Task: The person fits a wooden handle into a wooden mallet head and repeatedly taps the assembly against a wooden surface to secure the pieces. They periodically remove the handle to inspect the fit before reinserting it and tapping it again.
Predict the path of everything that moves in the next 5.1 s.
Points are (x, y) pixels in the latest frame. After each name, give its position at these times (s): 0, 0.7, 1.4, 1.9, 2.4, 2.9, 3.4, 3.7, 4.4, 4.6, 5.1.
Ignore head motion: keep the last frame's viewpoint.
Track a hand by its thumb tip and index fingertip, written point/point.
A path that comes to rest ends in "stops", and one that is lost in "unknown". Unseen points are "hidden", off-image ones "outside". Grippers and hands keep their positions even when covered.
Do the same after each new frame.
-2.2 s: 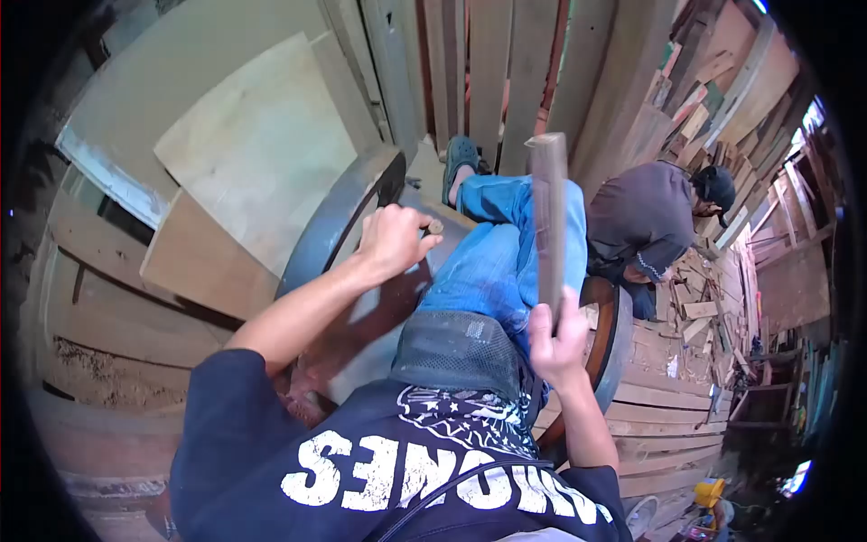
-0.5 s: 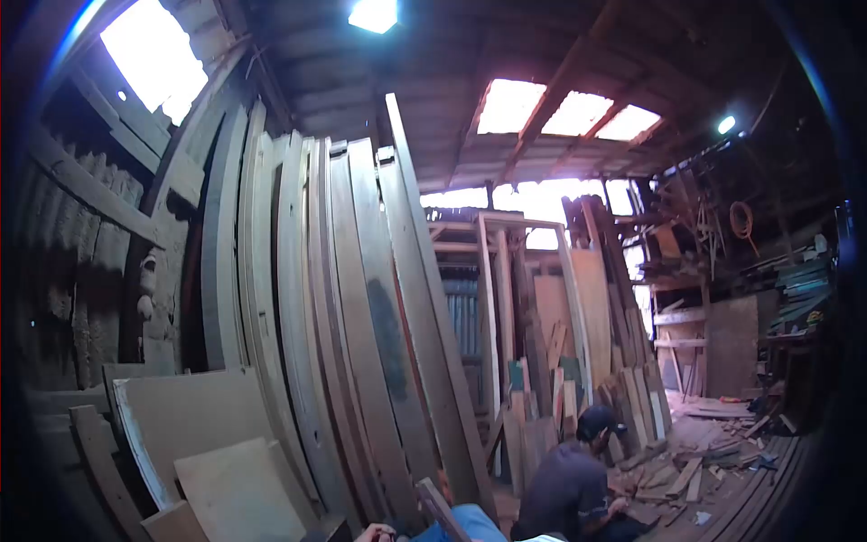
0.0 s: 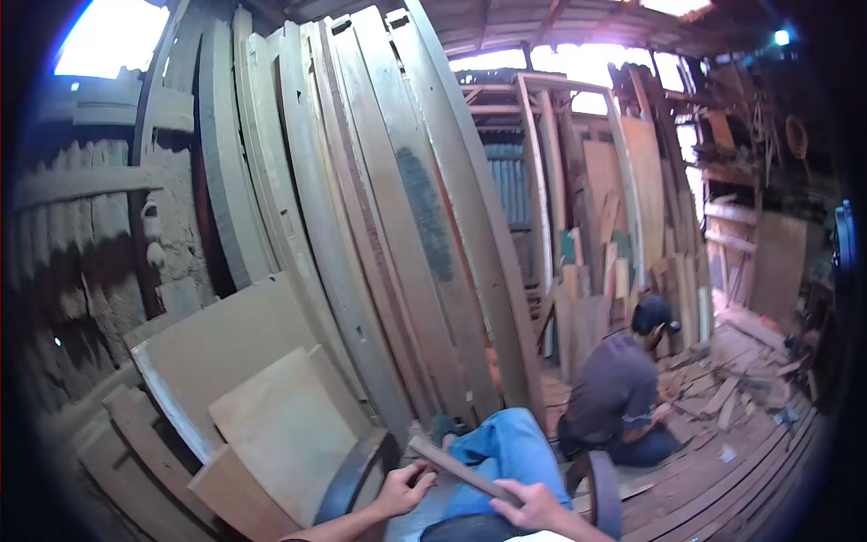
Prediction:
flat wooden mallet head bar: (469, 476) (471, 442) (478, 467) (466, 482) (473, 492) (474, 493) (474, 492) (467, 495) (463, 495) stops
left hand: (436, 476)/(437, 467) (445, 464)/(428, 479) (438, 465)/(422, 476) (440, 477)/(439, 474) (445, 487)/(451, 480) stops
right hand: (495, 502)/(496, 483) (490, 466)/(498, 461) (501, 482)/(498, 474) (499, 486)/(492, 476) (496, 500)/(486, 490) stops

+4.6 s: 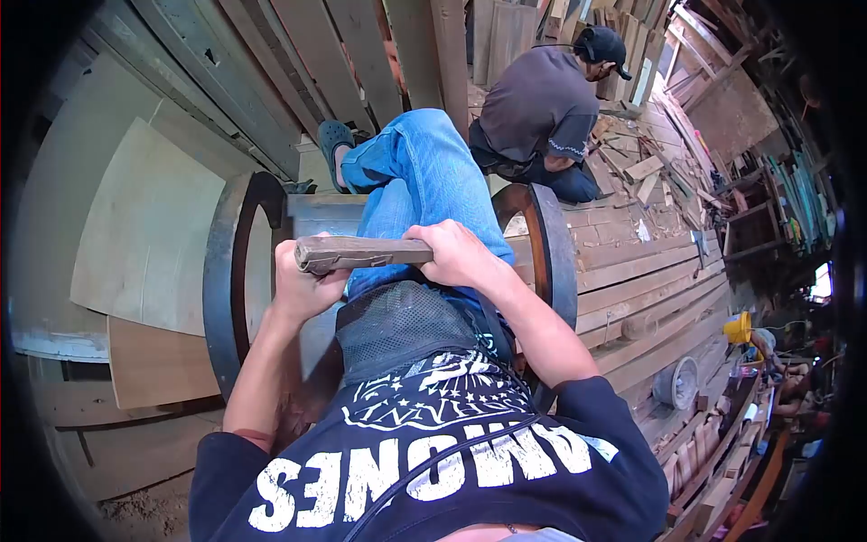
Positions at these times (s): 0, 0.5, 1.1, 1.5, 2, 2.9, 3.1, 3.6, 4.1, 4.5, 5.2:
left hand: (350, 261)/(350, 253) (347, 262)/(347, 254) (348, 259)/(345, 256) (348, 262)/(346, 256) (348, 262)/(345, 258) (348, 262)/(346, 257) (346, 263)/(343, 255) (348, 262)/(347, 257) (361, 243)/(332, 259) (369, 248)/(337, 265) (357, 264)/(338, 264)
right hand: (428, 259)/(409, 241) (422, 262)/(406, 242) (413, 262)/(400, 244) (422, 263)/(402, 242) (421, 263)/(403, 241) (418, 263)/(404, 243) (416, 264)/(404, 243) (421, 262)/(403, 241) (412, 260)/(407, 238) (407, 270)/(403, 242) unknown

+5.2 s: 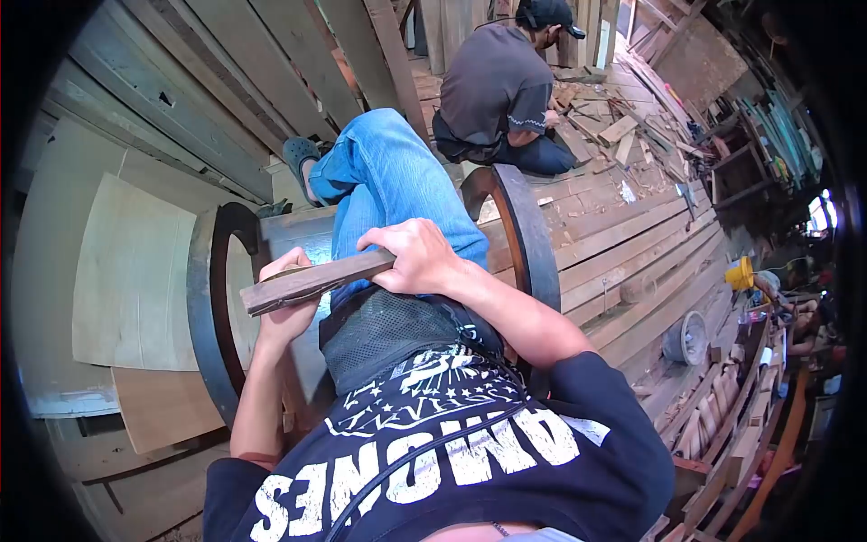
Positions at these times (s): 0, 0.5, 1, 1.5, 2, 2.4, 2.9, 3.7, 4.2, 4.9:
flat wooden mallet head bar: (324, 278) (325, 279) (328, 313) (324, 322) (345, 251) (345, 201) (347, 206) (484, 264) (483, 290) (444, 160)
round wooden handle: hidden hidden (329, 289) (335, 291) (322, 286) (305, 264) (283, 272) (289, 276) (292, 274) (300, 270)
left hand: (323, 278)/(304, 281) (340, 278)/(318, 284) (357, 290)/(339, 273) (354, 296)/(350, 275) (349, 281)/(343, 262) (326, 260)/(320, 269) (300, 264)/(300, 263) (313, 259)/(311, 272) (318, 261)/(314, 273) (331, 260)/(313, 289)

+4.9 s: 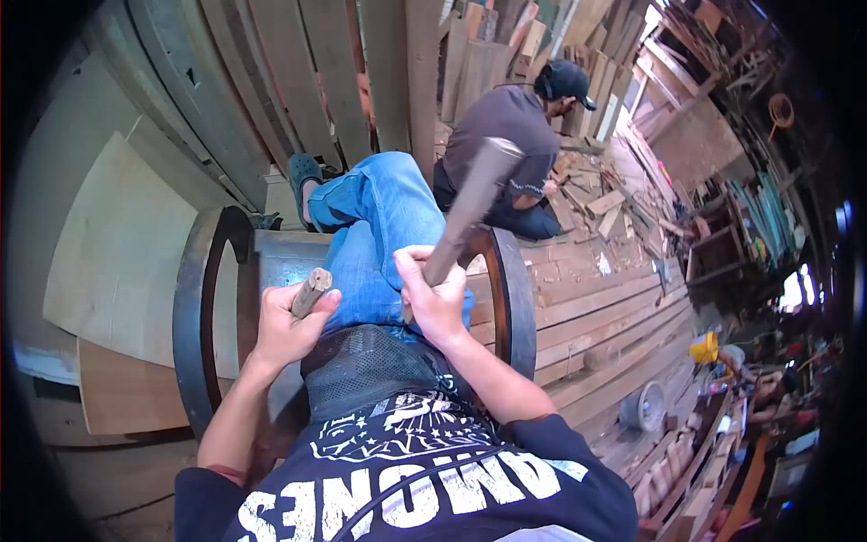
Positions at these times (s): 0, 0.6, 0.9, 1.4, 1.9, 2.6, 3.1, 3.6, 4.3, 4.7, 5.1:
flat wooden mallet head bar: (462, 224) (379, 285) (373, 287) (372, 287) (375, 284) (382, 278) (376, 286) (388, 269) (390, 270) (383, 271) (434, 236)
round wooden handle: (306, 298) (330, 318) (327, 318) (326, 320) (328, 318) (326, 319) (313, 307) (305, 299) (307, 302) stops
left hand: (339, 294)/(315, 319) (360, 323)/(351, 327) (360, 319)/(349, 326) (360, 318)/(348, 325) (358, 321)/(354, 318) (360, 321)/(351, 321) (340, 301)/(336, 299) (327, 296)/(324, 297) (329, 298)/(321, 300) (323, 301)/(327, 297) (337, 295)/(322, 308)
right hand: (399, 255)/(395, 255) (397, 312)/(398, 285) (394, 315)/(397, 292) (393, 315)/(396, 291) (392, 312)/(395, 289) (393, 313)/(394, 287) (394, 314)/(407, 297) (400, 300)/(417, 294) (403, 298)/(421, 292) (402, 298)/(422, 292) (454, 271)/(453, 270)

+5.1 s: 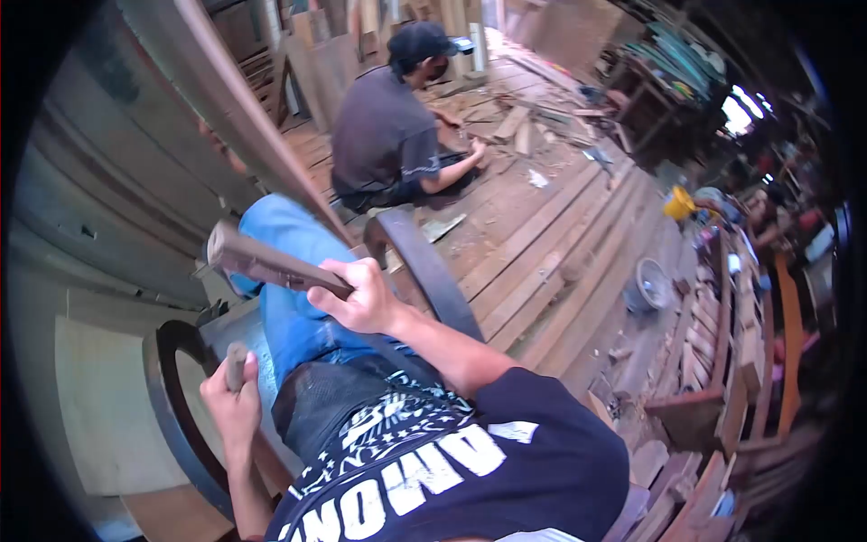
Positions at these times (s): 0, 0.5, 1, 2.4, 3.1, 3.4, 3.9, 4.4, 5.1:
flat wooden mallet head bar: (284, 268) (561, 177) (607, 179) (298, 278) (260, 298) (244, 343) (229, 363) (233, 365) (235, 367)
round wooden handle: (234, 370) (242, 371) (254, 372) (250, 379) (246, 373) (231, 380) (214, 398) stops
left hand: (250, 356)/(247, 372) (260, 353)/(249, 383) (273, 355)/(263, 384) (271, 364)/(260, 391) (269, 359)/(262, 356) (255, 361)/(247, 345) (229, 369)/(223, 365) (229, 370)/(219, 365) (243, 370)/(226, 356)
right hand: (313, 289)/(324, 284) (555, 164)/(552, 168) (598, 167)/(599, 168) (284, 309)/(289, 308) (280, 347)/(285, 332) (282, 380)/(270, 350) (426, 189)/(456, 165) (588, 152)/(599, 157) (581, 144)/(600, 148)

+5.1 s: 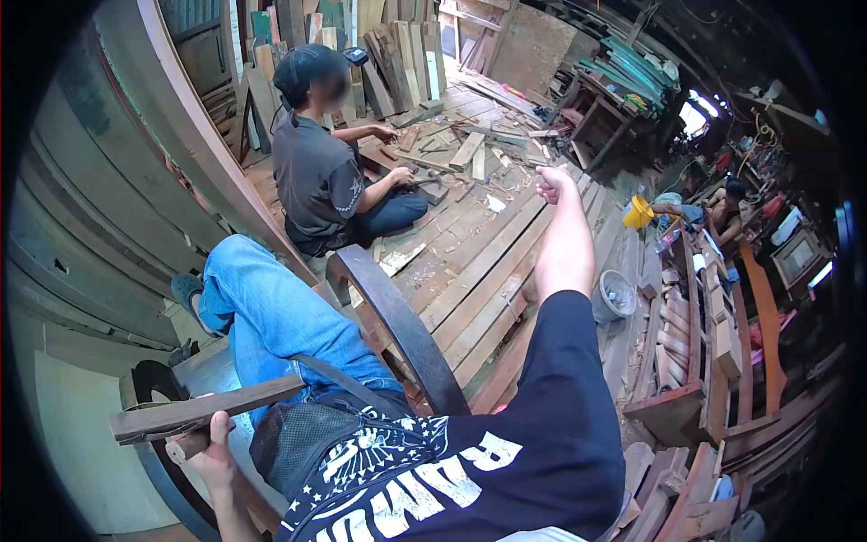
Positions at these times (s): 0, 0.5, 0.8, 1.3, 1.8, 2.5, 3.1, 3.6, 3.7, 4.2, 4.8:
flat wooden mallet head bar: (209, 408) (210, 383) (199, 390) (204, 399) stops
round wooden handle: (195, 442) (194, 416) (188, 422) (196, 430) (203, 431) stops
left hand: (216, 411)/(199, 397) (227, 390)/(210, 375) (218, 399)/(207, 393) (227, 401)/(204, 387) (233, 399)/(215, 385) stops
right hand: (534, 167)/(552, 170) (318, 238)/(311, 205) (257, 431)/(244, 403) (270, 395)/(252, 379) (271, 393)/(254, 375) (268, 391)/(252, 376) (262, 398)/(258, 378) (268, 396)/(257, 378) (263, 399)/(259, 378) stops

